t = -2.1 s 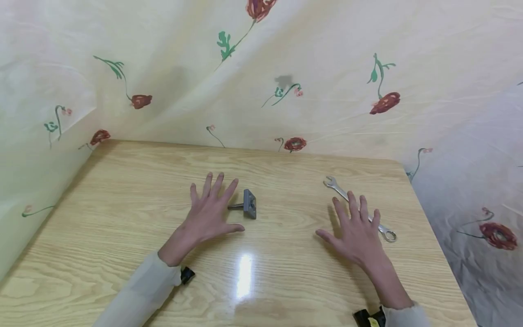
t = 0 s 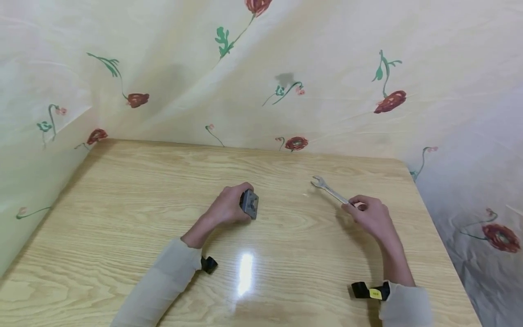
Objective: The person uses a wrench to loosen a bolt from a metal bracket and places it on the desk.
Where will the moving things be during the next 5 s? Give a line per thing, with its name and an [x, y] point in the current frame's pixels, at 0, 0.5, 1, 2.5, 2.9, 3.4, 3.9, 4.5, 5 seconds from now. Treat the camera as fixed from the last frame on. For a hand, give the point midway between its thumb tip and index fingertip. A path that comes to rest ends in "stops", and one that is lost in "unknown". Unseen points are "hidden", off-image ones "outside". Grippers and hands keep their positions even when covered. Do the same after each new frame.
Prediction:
silver combination wrench: [350, 205] [335, 201] [315, 208] [315, 218] [318, 226] [314, 241] [325, 230] [330, 211] [317, 216]
square gray metal bracket: [250, 203] [253, 194] [255, 190] [266, 215] [271, 236] [272, 272] [272, 262] [267, 202] [267, 202]
steel hex bolt: [254, 203] [256, 193] [258, 188] [268, 213] [272, 233] [275, 272] [273, 263] [268, 201] [269, 200]
left hand: [260, 206] [263, 196] [266, 191] [277, 216] [281, 237] [280, 273] [279, 263] [278, 204] [277, 203]
right hand: [353, 205] [334, 201] [315, 209] [308, 220] [312, 231] [310, 253] [323, 237] [326, 212] [311, 218]

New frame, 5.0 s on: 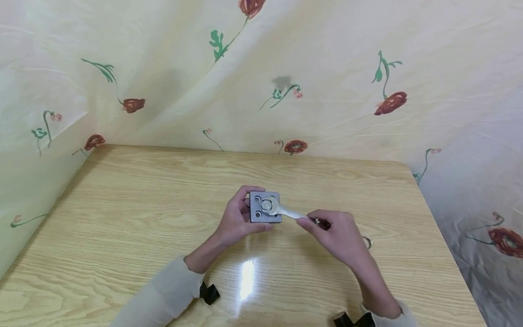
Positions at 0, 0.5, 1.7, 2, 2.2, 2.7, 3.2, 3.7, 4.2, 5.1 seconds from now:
silver combination wrench: [315, 223] [317, 225] [310, 256] [306, 258] [318, 244] [333, 220] [315, 220] [291, 226] [293, 226] [324, 234]
square gray metal bracket: [265, 207] [266, 212] [273, 293] [270, 300] [270, 279] [269, 224] [256, 199] [247, 196] [254, 199] [274, 236]
steel hex bolt: [266, 205] [268, 210] [276, 294] [273, 302] [272, 280] [270, 223] [259, 197] [251, 192] [256, 196] [276, 235]
left hand: [275, 208] [277, 214] [280, 294] [276, 298] [277, 282] [279, 226] [268, 201] [260, 196] [265, 199] [285, 238]
right hand: [310, 224] [309, 228] [309, 267] [306, 269] [315, 254] [328, 222] [311, 218] [291, 225] [289, 224] [315, 234]

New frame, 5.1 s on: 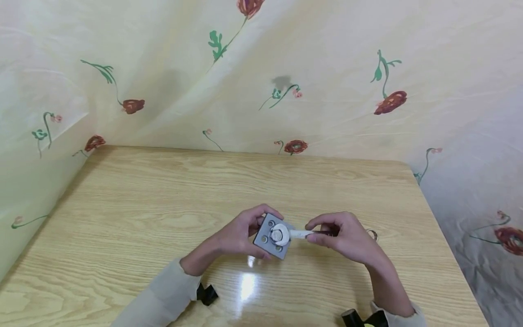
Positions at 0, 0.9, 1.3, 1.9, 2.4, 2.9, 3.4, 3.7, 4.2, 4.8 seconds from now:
silver combination wrench: [324, 234] [319, 255] [327, 241] [354, 211] [367, 216] [368, 217] [369, 215] [367, 217] [367, 217] [370, 224]
square gray metal bracket: [274, 236] [278, 288] [274, 272] [266, 252] [264, 249] [265, 247] [265, 245] [264, 243] [261, 229] [252, 201]
steel hex bolt: [276, 235] [281, 290] [275, 273] [268, 252] [267, 248] [267, 247] [267, 245] [267, 243] [265, 229] [255, 199]
left hand: [285, 238] [287, 290] [282, 275] [276, 254] [274, 251] [275, 250] [275, 248] [275, 247] [272, 232] [263, 202]
right hand: [315, 234] [311, 259] [325, 247] [351, 207] [364, 210] [365, 210] [367, 209] [367, 210] [368, 208] [313, 199]

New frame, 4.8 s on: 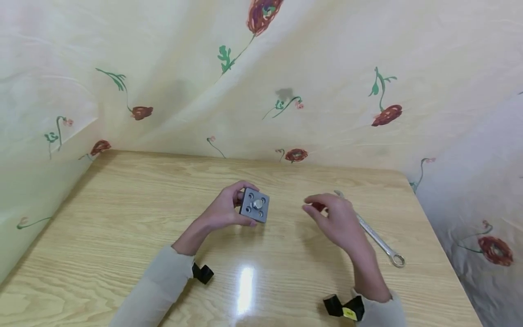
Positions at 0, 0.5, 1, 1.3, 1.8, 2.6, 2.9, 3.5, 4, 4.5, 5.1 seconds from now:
steel hex bolt: [257, 203] [264, 199] [265, 201] [266, 200] [268, 203] [267, 205] stops
right hand: [313, 205] [278, 196] [273, 206] [274, 204] [274, 204] [274, 207] [274, 210] [276, 205] [273, 203] [272, 206] [274, 210]

